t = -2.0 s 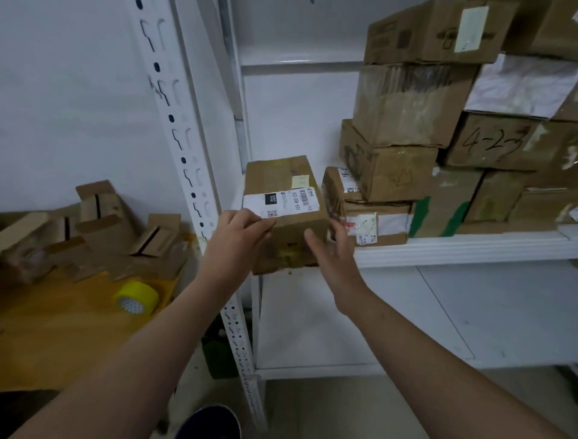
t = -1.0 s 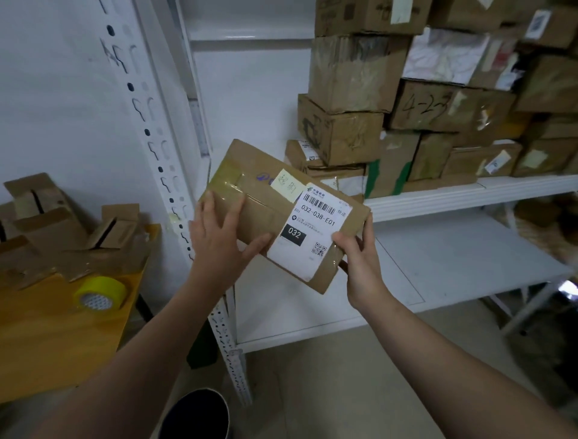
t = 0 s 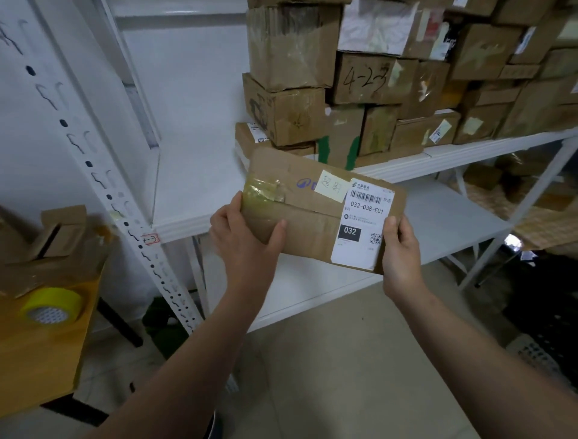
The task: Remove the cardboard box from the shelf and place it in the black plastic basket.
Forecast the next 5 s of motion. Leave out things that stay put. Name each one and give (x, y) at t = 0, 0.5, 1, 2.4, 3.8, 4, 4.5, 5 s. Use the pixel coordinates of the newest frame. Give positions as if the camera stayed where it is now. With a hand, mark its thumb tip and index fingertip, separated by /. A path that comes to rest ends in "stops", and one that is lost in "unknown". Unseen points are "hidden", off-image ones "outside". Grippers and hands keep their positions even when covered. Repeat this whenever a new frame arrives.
cardboard box with 032 label: (321, 210) (480, 228) outside outside outside outside outside outside
left hand: (283, 219)/(236, 193) (427, 230)/(389, 200) outside/(569, 220) outside outside outside outside outside
right hand: (391, 217)/(381, 207) (530, 245)/(551, 226) outside outside outside outside outside outside

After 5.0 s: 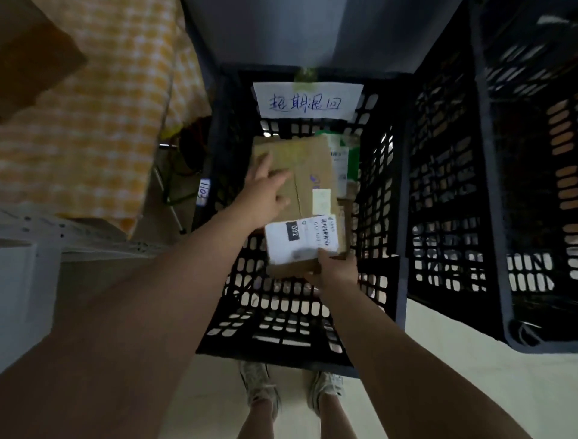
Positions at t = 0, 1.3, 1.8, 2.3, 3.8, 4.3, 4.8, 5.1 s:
cardboard box with 032 label: (301, 204) (266, 164) (286, 209) (286, 209) hidden hidden hidden hidden
left hand: (286, 200)/(288, 168) (245, 221)/(251, 201) (112, 329)/(87, 242) unknown
right hand: (317, 249)/(334, 249) (294, 214)/(293, 194) (259, 267)/(257, 215) unknown

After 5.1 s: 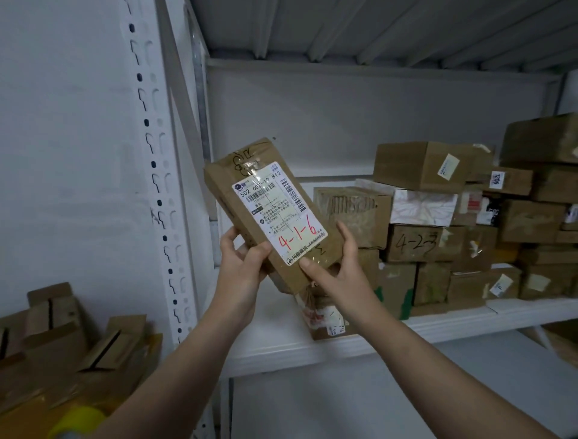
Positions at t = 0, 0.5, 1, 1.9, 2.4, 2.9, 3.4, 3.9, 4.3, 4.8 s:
slim Miorio box marked 4-1-6: (272, 214) (284, 230) (255, 320) (234, 304) (252, 319) stops
cardboard box with 150 label marked 2-2-3: (356, 215) (356, 215) (356, 215) (356, 215) (349, 218) (347, 215) (327, 200) (295, 208) (290, 217) (279, 220)
left hand: (267, 241)/(248, 222) (262, 243)/(261, 221) (253, 354)/(253, 320) (231, 324)/(237, 308) (332, 245)/(323, 213) (340, 214)/(337, 193) (336, 211)/(301, 212) (266, 226)/(264, 237) (263, 255)/(261, 230) (248, 258)/(248, 235)
right hand: (299, 262)/(332, 218) (309, 266)/(320, 245) (270, 325)/(276, 319) (271, 315)/(263, 305) (371, 238)/(366, 228) (379, 234)/(388, 205) (349, 237)/(348, 207) (326, 231)/(341, 201) (309, 250)/(322, 212) (301, 255)/(315, 218)

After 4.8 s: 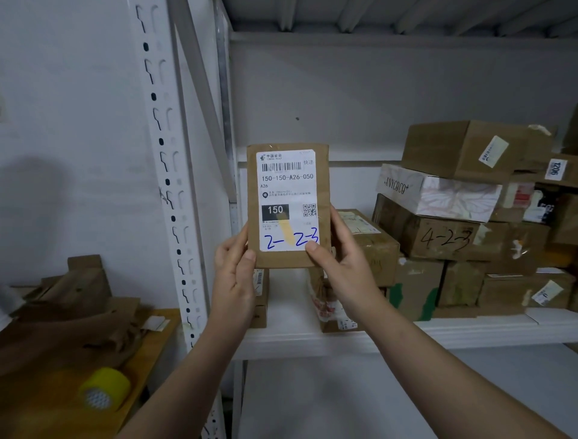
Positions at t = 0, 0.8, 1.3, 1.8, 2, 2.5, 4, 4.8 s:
cardboard box with 150 label marked 2-2-3: (289, 205) (253, 261) (238, 258) (240, 260) (240, 260) (240, 260) (240, 260) hidden
long cardboard box marked 4-1-22: (370, 246) (370, 246) (370, 246) (371, 246) (374, 246) (388, 224) (372, 290) outside
left hand: (251, 244)/(252, 219) (230, 304)/(234, 267) (251, 288)/(254, 258) (360, 238)/(342, 228) (358, 227)/(343, 239) (363, 261)/(354, 239) (353, 338)/(328, 287) outside
right hand: (308, 244)/(325, 205) (265, 270)/(264, 244) (285, 260)/(281, 236) (397, 263)/(398, 244) (394, 258)/(395, 241) (399, 261)/(403, 262) (384, 324)/(395, 301) outside

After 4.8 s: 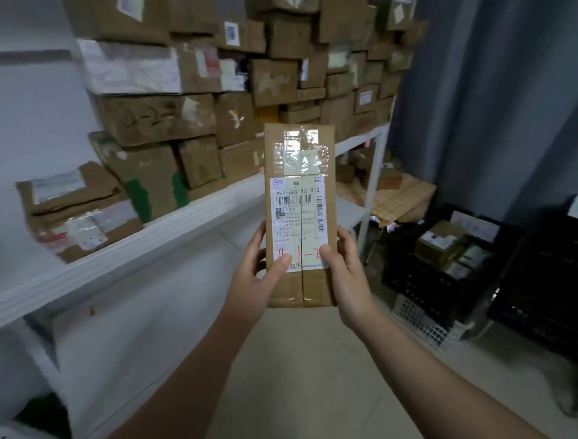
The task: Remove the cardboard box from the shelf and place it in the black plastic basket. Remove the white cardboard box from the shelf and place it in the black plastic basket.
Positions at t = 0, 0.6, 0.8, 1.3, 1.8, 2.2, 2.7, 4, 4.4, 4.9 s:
cardboard box with 032 label: (441, 243) (441, 243) (441, 243) (441, 243) (441, 243) (441, 243) (444, 236) (454, 226) stops
long cardboard box marked 4-1-22: (301, 215) (478, 214) (464, 205) (453, 205) (485, 215) (486, 233) (484, 246) (489, 239) (500, 228) (500, 228)
left hand: (290, 255)/(275, 221) (455, 226)/(454, 211) (442, 210)/(443, 202) (443, 201)/(442, 197) (474, 219)/(471, 214) (472, 236)/(472, 232) (459, 242)/(465, 239) (452, 232)/(453, 229) (460, 198)/(460, 192) (407, 163)/(402, 151)
right hand: (320, 244)/(323, 227) (483, 240)/(492, 227) (469, 223)/(477, 216) (461, 208)/(462, 218) (490, 221)/(493, 226) (484, 243)/(486, 239) (463, 260)/(470, 243) (470, 247)/(477, 242) (487, 209)/(487, 208) (422, 161)/(415, 158)

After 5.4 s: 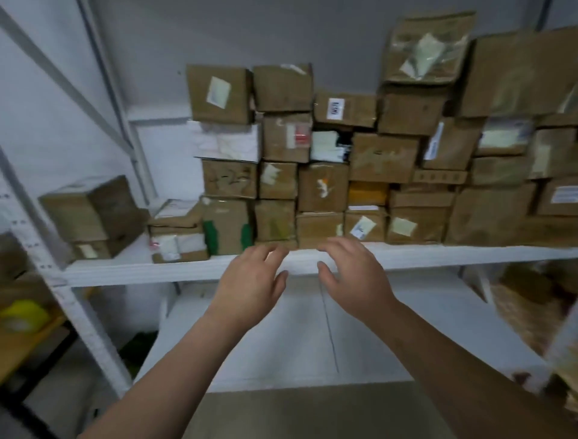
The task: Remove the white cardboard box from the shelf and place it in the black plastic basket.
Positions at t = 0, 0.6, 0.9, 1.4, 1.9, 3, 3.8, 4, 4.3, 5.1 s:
crumpled cardboard box with white tape: (178, 233) (168, 222) (175, 224) (133, 216) (84, 148) (67, 162) (66, 168) stops
plain cardboard box with small tilted sticker: (219, 93) (219, 93) (219, 93) (219, 93) (219, 93) (219, 93) (219, 93) (219, 93) (228, 96) (183, 53)
left hand: (281, 281)/(282, 258) (172, 248)/(160, 211) (172, 241)/(170, 213) (125, 254)/(124, 232) (80, 204)/(54, 168) (58, 175)/(51, 151) (105, 159)/(99, 132) (145, 153)/(139, 125) (193, 99)/(176, 49) (143, 89)/(133, 72)
right hand: (321, 263)/(319, 250) (199, 243)/(201, 231) (190, 245)/(191, 231) (143, 239)/(162, 226) (96, 196)/(111, 159) (81, 171)/(88, 157) (116, 139)/(113, 118) (167, 131)/(164, 109) (226, 104)/(240, 70) (178, 113)/(188, 68)

